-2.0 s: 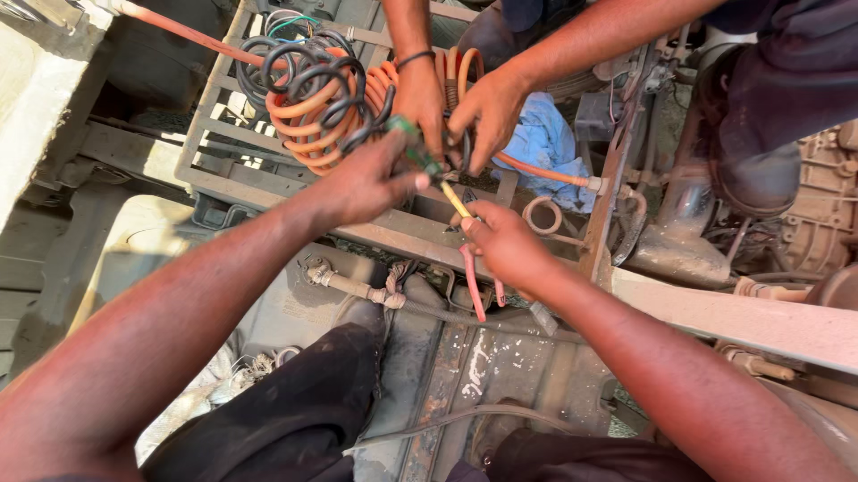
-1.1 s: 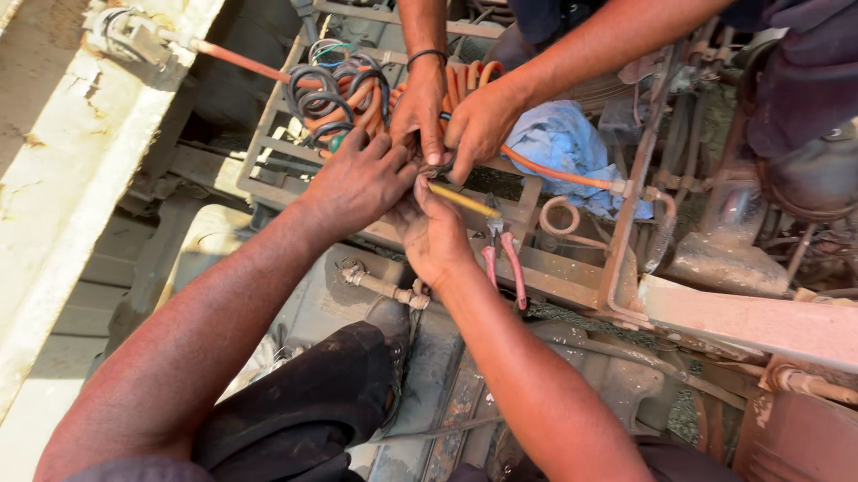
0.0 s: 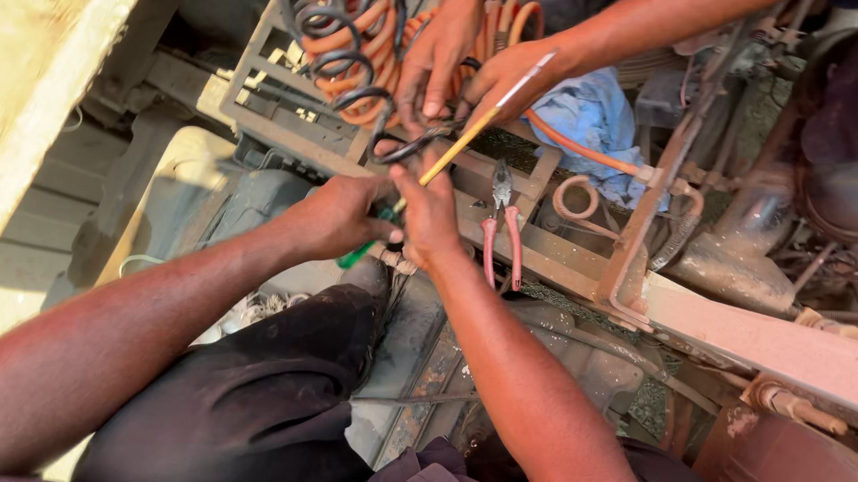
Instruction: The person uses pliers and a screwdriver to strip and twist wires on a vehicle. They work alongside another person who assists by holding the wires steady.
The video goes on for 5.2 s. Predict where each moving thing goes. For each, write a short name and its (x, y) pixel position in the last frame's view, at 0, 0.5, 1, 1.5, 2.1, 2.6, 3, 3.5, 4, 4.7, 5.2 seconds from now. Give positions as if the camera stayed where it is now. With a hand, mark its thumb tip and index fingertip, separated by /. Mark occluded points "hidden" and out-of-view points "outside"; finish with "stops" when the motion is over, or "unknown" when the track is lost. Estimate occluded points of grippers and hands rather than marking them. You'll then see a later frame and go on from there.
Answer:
green-handled screwdriver with yellow shaft: (442, 161) (413, 177) (432, 313) (395, 291) (233, 307) (251, 218) stops
pink-handled pliers: (501, 225) (501, 225) (501, 225) (501, 225) (480, 219) (495, 218) (500, 256) (486, 234) (452, 243) (448, 205) (442, 182)
black coiled cable: (346, 60) (330, 8) (364, 85) (390, 130) (316, 22) (316, 22) outside (348, 0) (343, 3) outside outside
left hand: (399, 238)/(399, 199) (424, 129)/(426, 128) (439, 112)/(432, 126) (386, 147)/(387, 147) (229, 325)/(222, 335) (354, 125)/(375, 115) (435, 76)/(436, 65) (440, 122)/(434, 124) (435, 121)/(424, 135) (392, 72)/(383, 61) (402, 55)/(399, 74)
right hand: (395, 172)/(394, 134) (386, 195)/(395, 166) (430, 325)/(440, 323) (401, 306)/(413, 300) (453, 252)/(485, 190) (485, 255)/(501, 250) (500, 290)/(508, 286) (468, 268)/(473, 260) (450, 285)/(458, 275) (447, 257)/(425, 221) (447, 237)/(423, 193)

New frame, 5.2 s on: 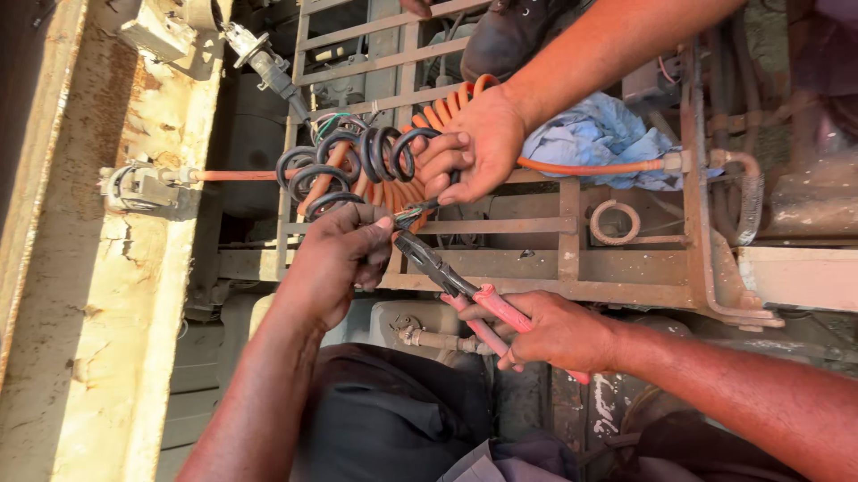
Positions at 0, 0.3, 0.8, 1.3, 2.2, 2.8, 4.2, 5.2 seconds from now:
pink-handled pliers: (476, 300) (549, 308) (608, 333) (565, 308) (555, 292) (594, 239) (512, 318) (529, 285)
black coiled cable: (351, 167) (334, 202) (351, 221) (364, 222) (389, 208) (386, 211) (393, 213) (397, 209)
left hand: (384, 213)/(388, 228) (428, 244)/(454, 268) (473, 269)/(472, 264) (491, 271)/(471, 266) (494, 276)/(487, 259) (497, 268)/(491, 259) (461, 300)/(454, 278) (478, 295)/(475, 281)
right hand: (510, 353)/(462, 314) (574, 347)/(545, 324) (637, 391)/(596, 332) (591, 370)/(551, 314) (572, 355)/(548, 327) (638, 285)/(573, 228) (520, 373)/(508, 342) (553, 310)/(551, 294)

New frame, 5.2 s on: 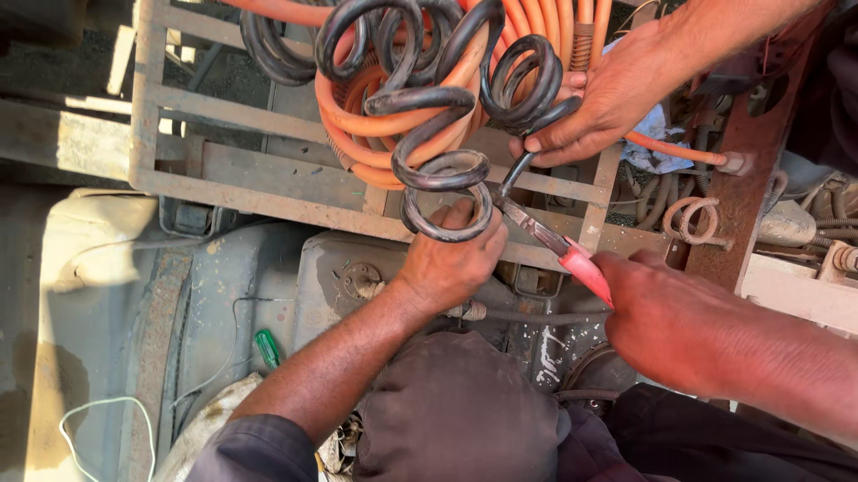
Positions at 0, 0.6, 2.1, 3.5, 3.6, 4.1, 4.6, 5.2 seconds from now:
pink-handled pliers: (574, 258) (597, 273) (561, 308) (553, 283) (549, 276) (573, 277) (639, 289) (608, 266)
black coiled cable: (436, 100) (430, 89) (403, 114) outside outside outside outside outside
left hand: (490, 247)/(493, 229) (489, 244)/(492, 228) (499, 207)/(500, 197) (683, 1)/(624, 4) (610, 20)/outside outside outside outside
right hand: (625, 311)/(594, 274) (643, 345)/(598, 295) (585, 346)/(580, 315) (556, 349)/(546, 320) (535, 346)/(542, 316) (547, 352)/(557, 340) (614, 364)/(607, 342) (600, 336)/(623, 279)

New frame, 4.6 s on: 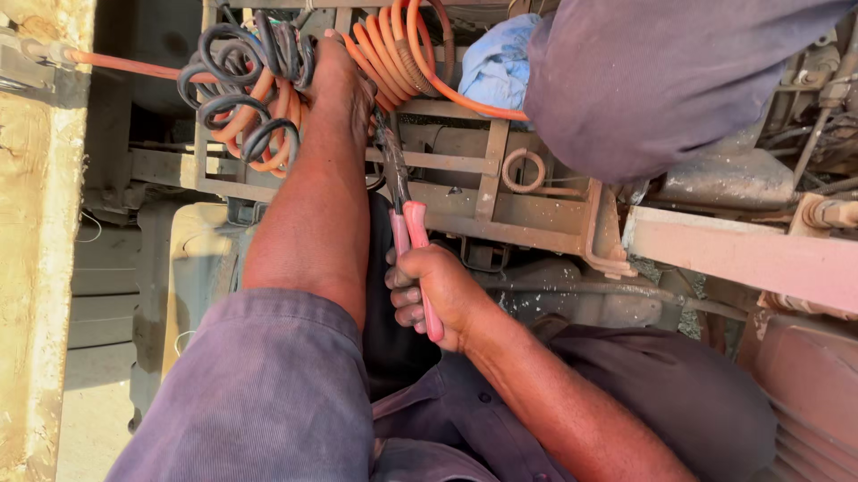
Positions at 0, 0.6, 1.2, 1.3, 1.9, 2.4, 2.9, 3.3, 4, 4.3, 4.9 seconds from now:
pink-handled pliers: (408, 221) (419, 217) (410, 192) (411, 187) (455, 202) (425, 238) (427, 210) (418, 191) (444, 193) (455, 200) (464, 246)
black coiled cable: (252, 83) (215, 51) (263, 105) (257, 102) (270, 73) (288, 48) (283, 45) (287, 34) (287, 54) (294, 68) (287, 90)
left hand: (306, 25)/(317, 42) outside/(312, 2) (360, 7)/(379, 59) (364, 13)/(382, 64) (398, 119)/(385, 85) (383, 106)/(388, 80) (398, 98)/(387, 70) (399, 85)/(380, 63) outside/(415, 15) (418, 29)/(435, 32) (366, 36)/(398, 57)
right hand: (395, 276)/(394, 262) (410, 266)/(453, 229) (386, 211)/(376, 216) (396, 213)/(382, 218) (437, 250)/(433, 211) (433, 289)/(430, 243) (424, 260)/(451, 219) (418, 234)/(432, 217) (435, 205)/(472, 203) (445, 212)/(475, 196) (453, 299)/(447, 278)

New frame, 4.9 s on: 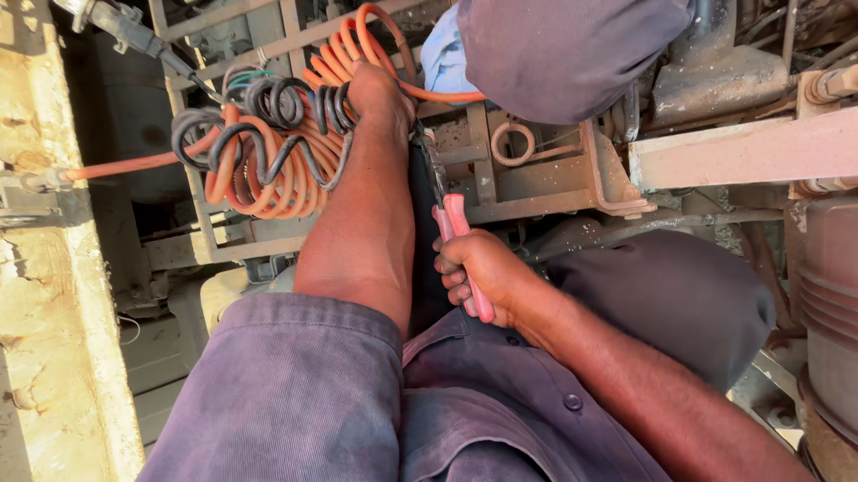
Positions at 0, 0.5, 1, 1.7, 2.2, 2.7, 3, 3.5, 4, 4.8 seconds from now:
pink-handled pliers: (452, 221) (465, 303) (419, 267) (332, 217) (359, 209) (415, 176) (410, 207) (424, 262) (448, 283) (409, 261)
black coiled cable: (275, 120) (215, 101) (252, 116) (242, 112) (264, 104) (299, 76) (295, 101) (325, 155) (323, 164) (309, 171)
left hand: (336, 61)/(368, 74) (293, 92)/(322, 113) outside/(300, 29) (220, 10)/(272, 33) (209, 50)/(262, 70) (407, 55)/(381, 77) (339, 73)/(382, 80) (377, 196)/(378, 172) (398, 233)/(385, 214) (362, 247)/(355, 240)
right hand: (450, 270)/(442, 255) (475, 374)/(461, 346) (434, 325)/(404, 274) (347, 263)/(294, 237) (378, 237)/(329, 223) (418, 224)/(431, 203) (442, 253)/(385, 240) (449, 290)/(411, 293) (443, 329)/(457, 277) (434, 307)/(411, 272)

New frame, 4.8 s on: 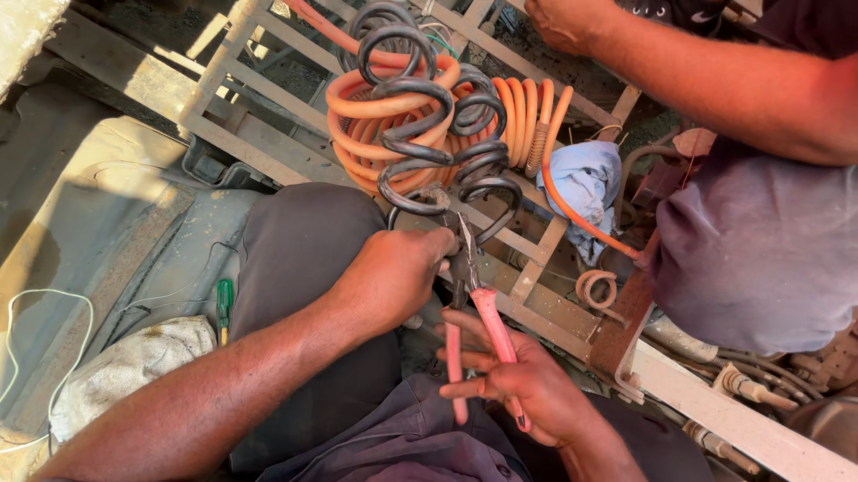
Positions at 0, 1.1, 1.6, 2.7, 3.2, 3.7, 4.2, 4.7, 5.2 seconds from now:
pink-handled pliers: (475, 308) (508, 346) (496, 354) hidden hidden (538, 344) (549, 319) (532, 358) (535, 333)
black coiled cable: (429, 127) (447, 138) (444, 129) (498, 208) (503, 177) (515, 156) (510, 143) (512, 167) (494, 147)
left hand: (445, 263)/(443, 250) (527, 320)/(541, 329) (529, 344)/(527, 346) (507, 313)/(519, 311) (528, 316)/(535, 316) (503, 330)/(525, 282) (557, 275)/(522, 261) (528, 298)/(506, 295) (543, 280)/(530, 260)
right hand: (491, 383)/(457, 311) (564, 62)/(556, 60) (575, 17)/(569, 33) (551, 282)/(539, 289) (500, 340)/(494, 335) (549, 386)/(554, 368) (565, 397)/(547, 386) (548, 431)/(521, 424) (543, 400)/(515, 388)

